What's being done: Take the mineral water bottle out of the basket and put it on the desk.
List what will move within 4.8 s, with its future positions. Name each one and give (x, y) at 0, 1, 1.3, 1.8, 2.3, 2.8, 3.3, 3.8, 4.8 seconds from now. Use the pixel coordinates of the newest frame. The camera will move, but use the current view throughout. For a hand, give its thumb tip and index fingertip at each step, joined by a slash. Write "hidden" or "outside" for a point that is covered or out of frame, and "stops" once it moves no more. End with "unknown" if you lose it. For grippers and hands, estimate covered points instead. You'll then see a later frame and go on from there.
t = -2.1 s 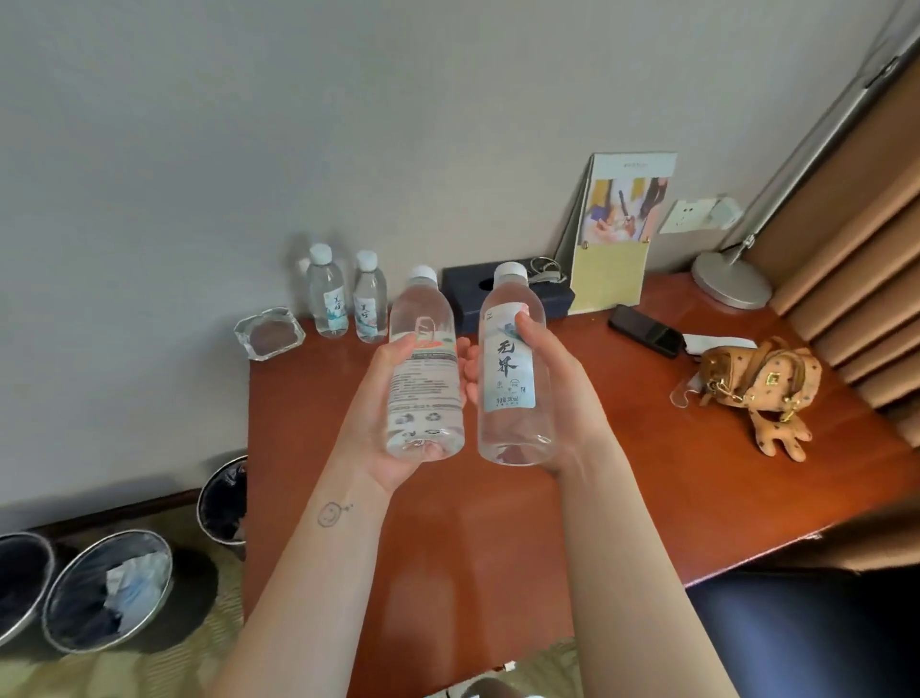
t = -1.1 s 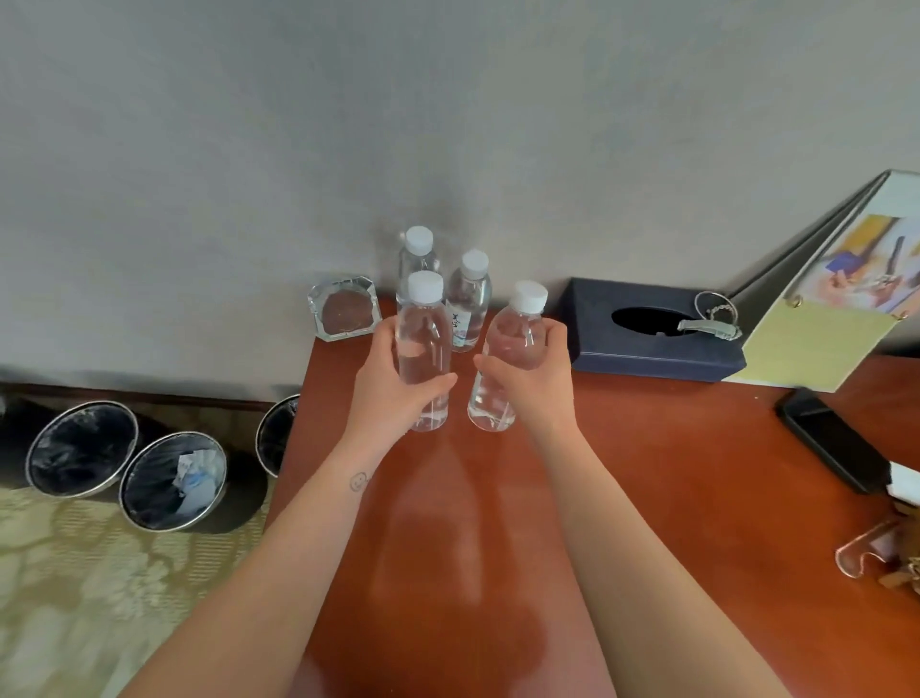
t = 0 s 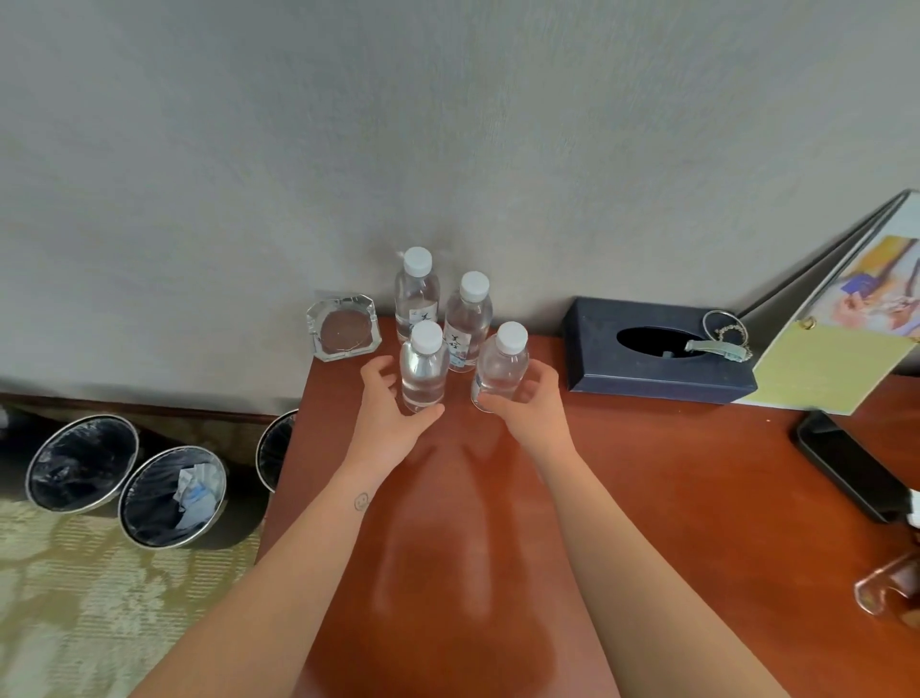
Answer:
clear water bottle with white cap: (500, 368) (498, 469) (498, 469) hidden hidden hidden hidden hidden hidden
left hand: (444, 406)/(396, 359) outside unknown
right hand: (476, 398)/(521, 361) (182, 642)/(166, 609) outside unknown

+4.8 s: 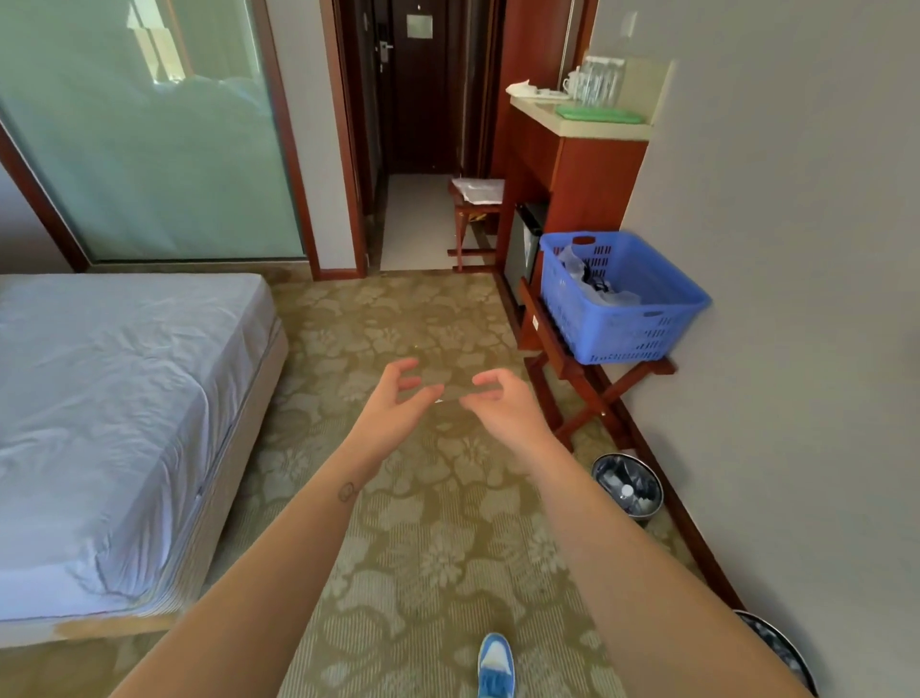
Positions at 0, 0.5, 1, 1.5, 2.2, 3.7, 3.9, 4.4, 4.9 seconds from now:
left hand: (440, 379)/(418, 355) (491, 301)/(469, 288) (504, 270)/(488, 266) (496, 229)/(489, 225) (498, 215)/(493, 212) (600, 198)/(600, 200) (603, 201)/(605, 203) (615, 233)/(619, 236) (602, 291)/(606, 296)
right hand: (459, 394)/(469, 380) (508, 311)/(516, 302) (535, 286)/(542, 281) (524, 241)/(531, 239) (521, 226)/(529, 226) (617, 212)/(625, 213) (620, 215)/(628, 217) (629, 251)/(635, 254) (616, 309)/(618, 318)

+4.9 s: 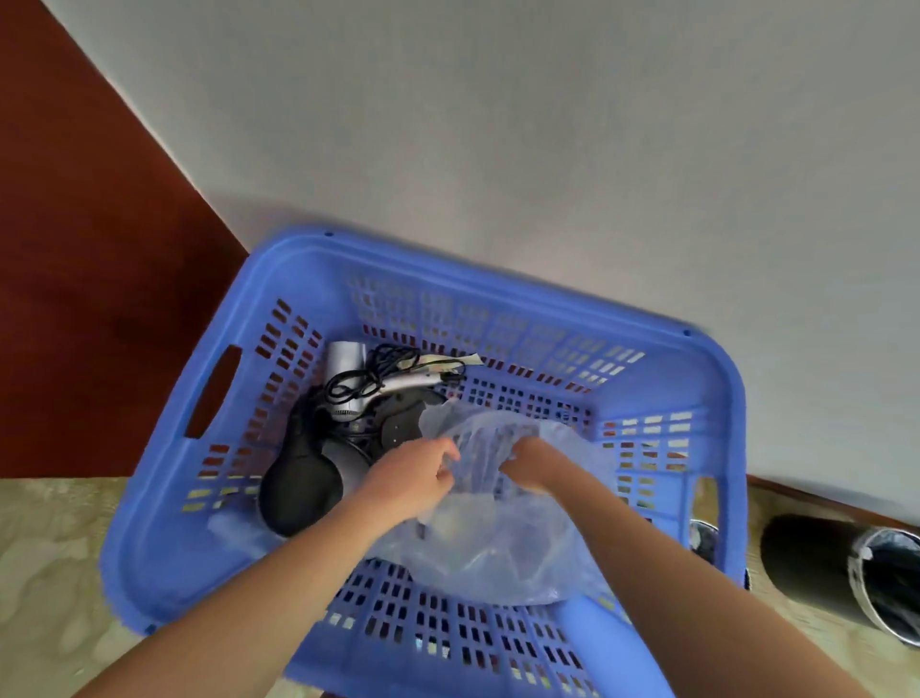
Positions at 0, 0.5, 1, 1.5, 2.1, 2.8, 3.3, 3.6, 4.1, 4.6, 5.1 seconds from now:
clear water bottle with blue label: hidden hidden hidden hidden (462, 494) (554, 343) outside hidden hidden hidden hidden
clear water bottle with blue label: hidden hidden hidden (489, 486) (507, 446) (676, 292) hidden hidden hidden hidden hidden
translucent plastic bag: (496, 518) (502, 527) (501, 534) (501, 540) (546, 564) (546, 564) (546, 564) (546, 564) (546, 564) (546, 564) hidden
left hand: (448, 470)/(455, 456) (412, 482)/(426, 485) (428, 539)/(414, 510) (440, 543)/(452, 513) (492, 496)/(483, 482) (532, 221)/(533, 233) unknown
right hand: (509, 464)/(514, 457) (520, 480)/(555, 475) (504, 495)/(511, 464) (505, 507)/(485, 470) (490, 463)/(498, 421) (676, 259)/(710, 227) unknown

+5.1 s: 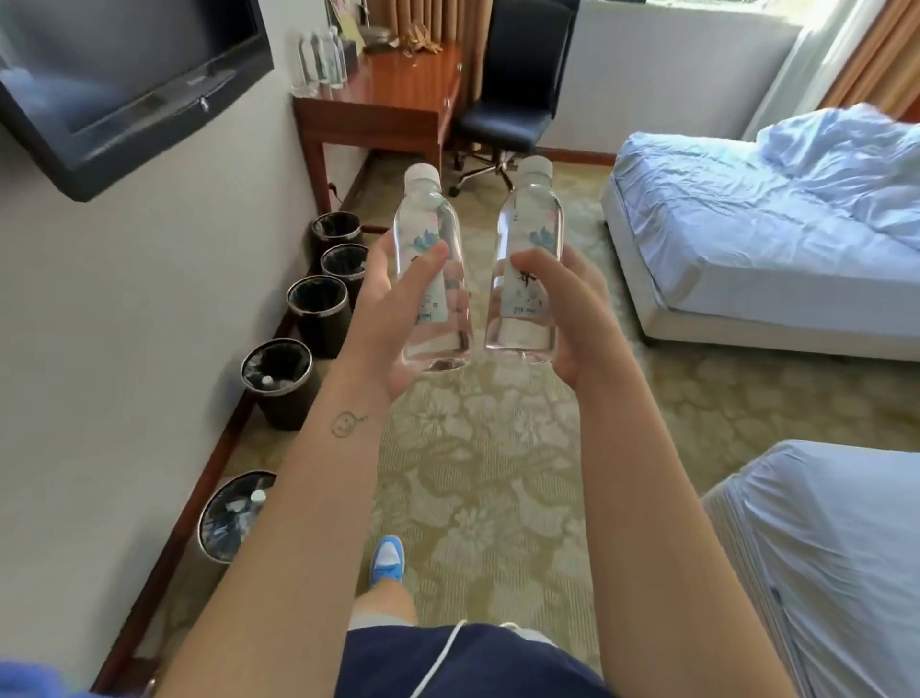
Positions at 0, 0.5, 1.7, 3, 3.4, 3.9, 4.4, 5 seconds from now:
clear water bottle with blue label: (430, 271) (446, 155) (472, 53) (522, 12) (507, 9) (530, 4) (557, 2) (549, 1)
clear water bottle with blue label: (526, 262) (503, 165) (507, 60) (548, 19) (531, 18) (552, 9) (577, 5) (568, 5)
left hand: (445, 249)/(428, 231) (458, 142)/(449, 114) (483, 38)/(466, 28) (530, 1)/outside outside outside outside outside
right hand: (509, 264)/(510, 252) (491, 154)/(489, 153) (499, 50)/(497, 52) (542, 10)/(540, 14) (526, 10)/(524, 13) (547, 1)/(545, 2) outside outside

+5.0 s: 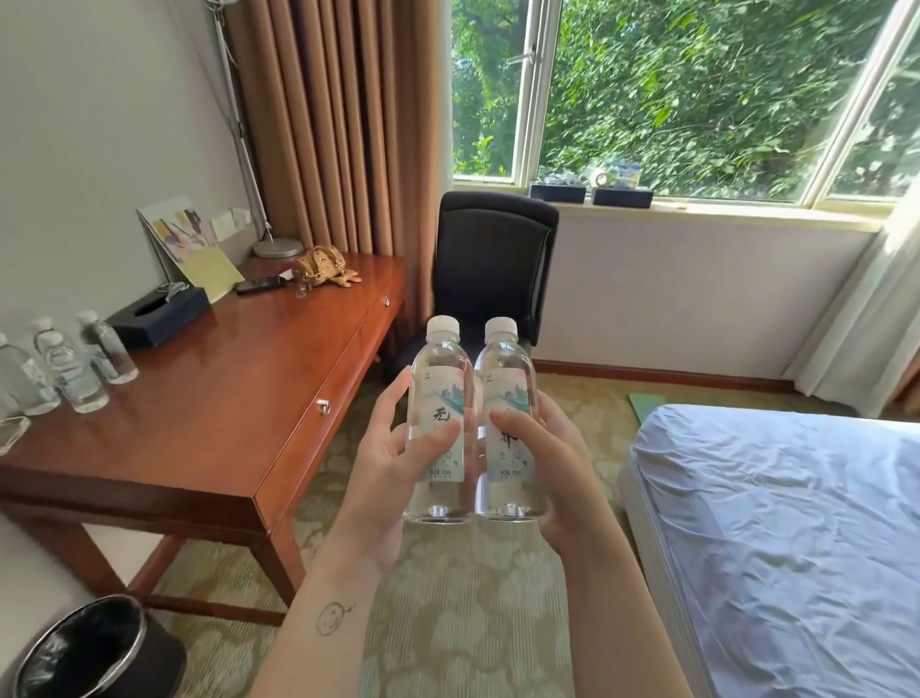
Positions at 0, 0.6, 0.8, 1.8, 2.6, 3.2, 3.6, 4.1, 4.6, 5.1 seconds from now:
clear water bottle with blue label: (440, 422) (391, 302) (384, 290) (404, 237) (287, 234) (213, 245) (180, 249) (163, 263) (156, 299) (118, 328)
clear water bottle with blue label: (507, 422) (443, 312) (433, 301) (428, 243) (313, 240) (242, 252) (204, 255) (179, 264) (169, 295) (140, 323)
left hand: (459, 422)/(420, 365) (401, 293)/(376, 266) (392, 279)/(366, 257) (416, 226)/(386, 218) (298, 223)/(265, 216) (223, 234)/(188, 226) (196, 236)/(151, 231) (177, 247)/(130, 248) (173, 283)/(123, 286) (135, 311)/(91, 315)
right hand: (491, 411)/(491, 388) (426, 295)/(428, 284) (417, 281)/(418, 274) (423, 225)/(421, 221) (308, 221)/(301, 218) (234, 234)/(227, 233) (200, 236)/(190, 237) (180, 241)/(162, 248) (164, 268)/(150, 276) (130, 303)/(113, 301)

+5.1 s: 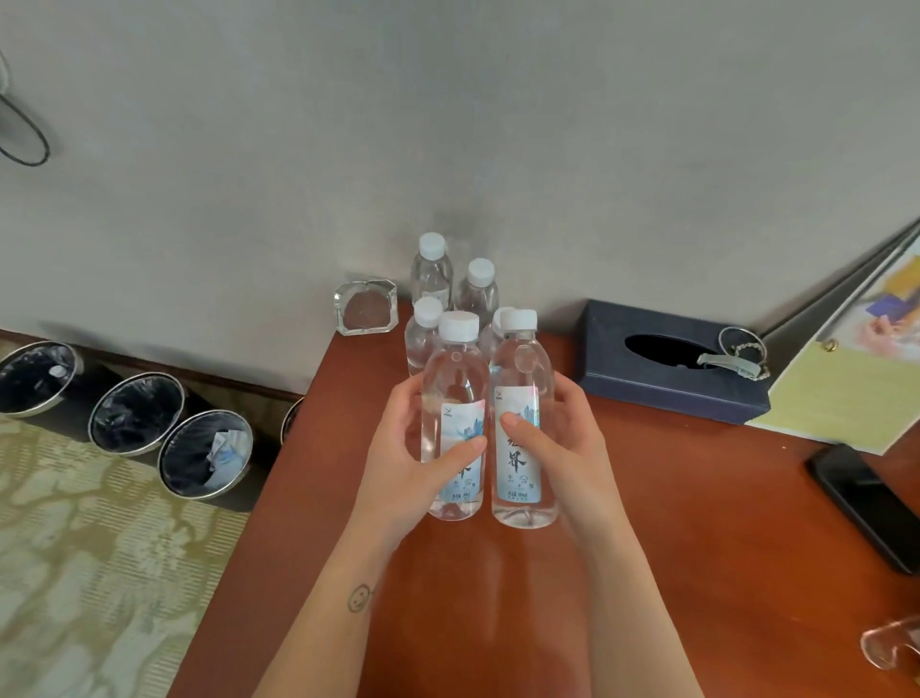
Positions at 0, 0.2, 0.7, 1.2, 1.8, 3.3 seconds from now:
clear water bottle with blue label: (454, 417) (443, 408) (435, 418) (439, 424) stops
clear water bottle with blue label: (523, 420) (503, 422) (490, 429) (498, 439) stops
left hand: (483, 440)/(444, 373) (473, 432)/(430, 366) (467, 443)/(435, 382) (464, 450)/(440, 389) (380, 323)/(403, 286) (430, 251)/(426, 237)
right hand: (500, 423)/(528, 371) (478, 430)/(515, 377) (467, 448)/(496, 388) (471, 460)/(501, 404) (499, 376)/(518, 341) (482, 271)/(474, 252)

